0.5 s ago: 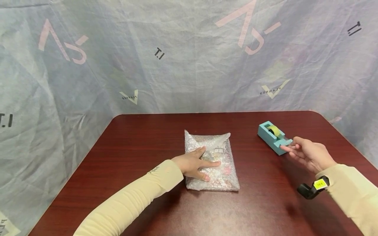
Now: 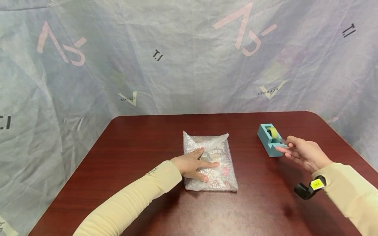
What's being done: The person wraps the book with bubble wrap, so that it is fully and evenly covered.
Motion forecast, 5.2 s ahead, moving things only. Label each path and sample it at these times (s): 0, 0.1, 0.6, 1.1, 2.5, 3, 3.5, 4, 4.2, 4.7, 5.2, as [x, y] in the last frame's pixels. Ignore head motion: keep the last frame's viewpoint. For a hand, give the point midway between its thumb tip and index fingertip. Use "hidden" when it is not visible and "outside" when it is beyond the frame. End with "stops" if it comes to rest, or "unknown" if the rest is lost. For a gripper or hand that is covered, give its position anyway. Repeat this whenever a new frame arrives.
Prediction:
strip of clear tape: [283, 143] [282, 143] [276, 143] [279, 144] [274, 157] [279, 157] [272, 157] [232, 154] [221, 149] [207, 150] [207, 153]
right hand: [289, 143] [286, 143] [282, 146] [283, 147] [275, 160] [281, 160] [272, 156] [237, 157] [225, 153] [208, 149] [209, 152]

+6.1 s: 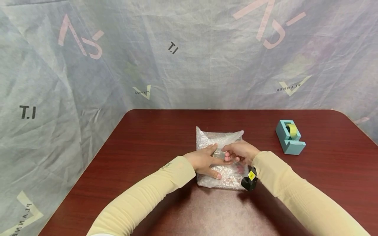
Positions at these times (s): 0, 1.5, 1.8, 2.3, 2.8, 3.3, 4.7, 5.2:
strip of clear tape: [223, 151] [222, 149] [222, 149] [222, 147] [230, 151] [224, 143] [222, 145] [224, 141]
right hand: [224, 154] [226, 149] [225, 149] [223, 148] [232, 154] [225, 143] [222, 146] [225, 146]

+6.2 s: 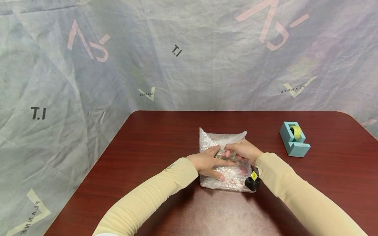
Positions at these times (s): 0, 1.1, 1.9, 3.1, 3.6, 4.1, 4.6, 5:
strip of clear tape: [224, 151] [222, 153] [231, 152] [231, 151] [222, 151] [227, 148] [232, 158] [232, 161]
right hand: [227, 153] [225, 152] [233, 154] [235, 154] [228, 152] [229, 150] [236, 163] [235, 164]

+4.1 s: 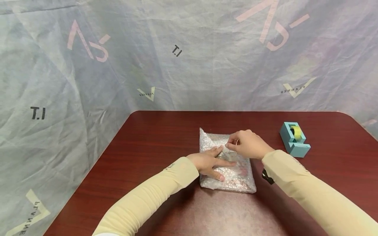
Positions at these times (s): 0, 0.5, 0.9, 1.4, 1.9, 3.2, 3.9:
strip of clear tape: [227, 148] [232, 159] [232, 161] [232, 161] [228, 158] [227, 156] [224, 151]
right hand: [229, 151] [236, 164] [235, 165] [234, 162] [232, 164] [227, 161] [224, 154]

